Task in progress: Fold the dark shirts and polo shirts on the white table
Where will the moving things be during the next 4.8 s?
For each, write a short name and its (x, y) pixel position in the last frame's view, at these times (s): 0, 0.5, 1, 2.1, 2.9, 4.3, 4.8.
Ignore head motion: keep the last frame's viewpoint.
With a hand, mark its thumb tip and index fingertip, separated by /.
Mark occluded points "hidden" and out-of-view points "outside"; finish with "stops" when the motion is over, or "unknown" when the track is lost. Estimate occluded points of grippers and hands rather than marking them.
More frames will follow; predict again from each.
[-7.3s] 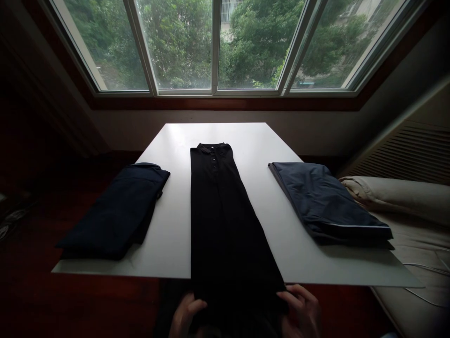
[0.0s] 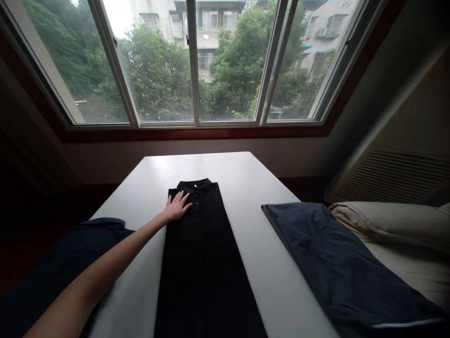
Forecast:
left hand: (191, 202)/(188, 193) (177, 235)/(180, 219) unknown

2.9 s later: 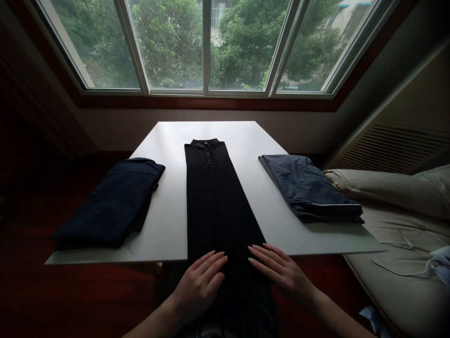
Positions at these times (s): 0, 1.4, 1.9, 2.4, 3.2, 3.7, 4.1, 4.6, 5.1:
black polo shirt: (218, 202) hidden hidden (216, 228) (218, 209) (217, 211) (218, 213) (217, 211) (218, 194)

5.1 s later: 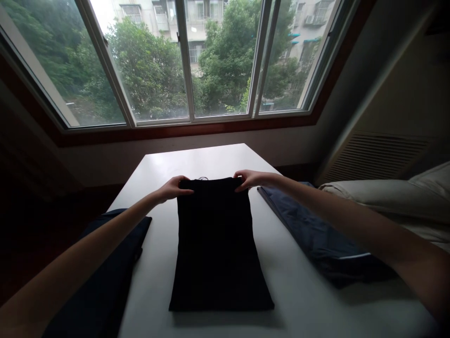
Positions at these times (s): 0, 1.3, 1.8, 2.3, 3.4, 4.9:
black polo shirt: (218, 244) (293, 141) (329, 178) (313, 231) (326, 220) (326, 220)
navy button-up shirt: (88, 268) (88, 268) (88, 268) (88, 268) (88, 268) (71, 304)
left hand: (195, 193)/(192, 184) (300, 112)/(299, 101) (351, 176)/(346, 161) (355, 275)/(374, 280) (295, 197)/(278, 188) (74, 231)/(91, 220)
right hand: (236, 193)/(234, 182) (357, 106)/(358, 95) (413, 163)/(412, 154) (439, 277)/(394, 256) (334, 261)/(329, 233) unknown

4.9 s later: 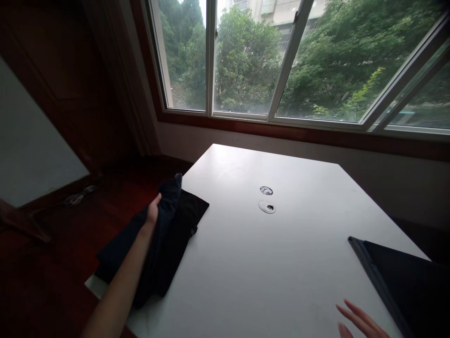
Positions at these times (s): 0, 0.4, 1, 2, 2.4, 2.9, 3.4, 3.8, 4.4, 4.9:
navy button-up shirt: (144, 235) (122, 214) (271, 326) (276, 254) (281, 227) (335, 297) outside outside (261, 295) (261, 294)
left hand: (163, 192)/(173, 188) (98, 182)/(109, 169) (243, 222)/(245, 215) (257, 192)/(256, 192) (258, 179)/(257, 179) (262, 300)/(255, 283) outside (289, 288)/(284, 274) (196, 218)/(201, 212) (254, 238)/(249, 222)

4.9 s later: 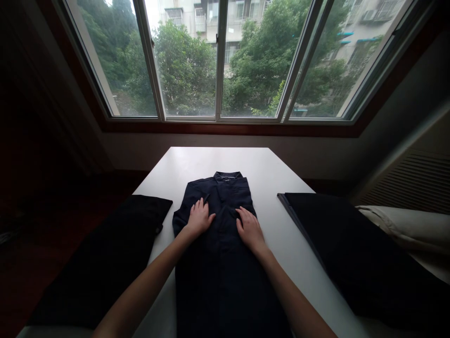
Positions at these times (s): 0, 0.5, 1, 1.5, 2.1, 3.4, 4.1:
navy button-up shirt: (224, 253) (219, 251) (220, 254) (216, 258) (218, 242) (223, 240) (226, 242)
left hand: (214, 215)/(209, 204) (159, 197)/(155, 189) outside (217, 240)/(219, 233) (218, 197)/(221, 191) (193, 187)/(194, 183) (194, 187)/(195, 183)
right hand: (239, 219)/(236, 210) (239, 219)/(236, 210) (239, 219)/(236, 210) (235, 218)/(235, 210) (232, 224)/(232, 220) (284, 195)/(284, 187) (296, 195)/(298, 184)

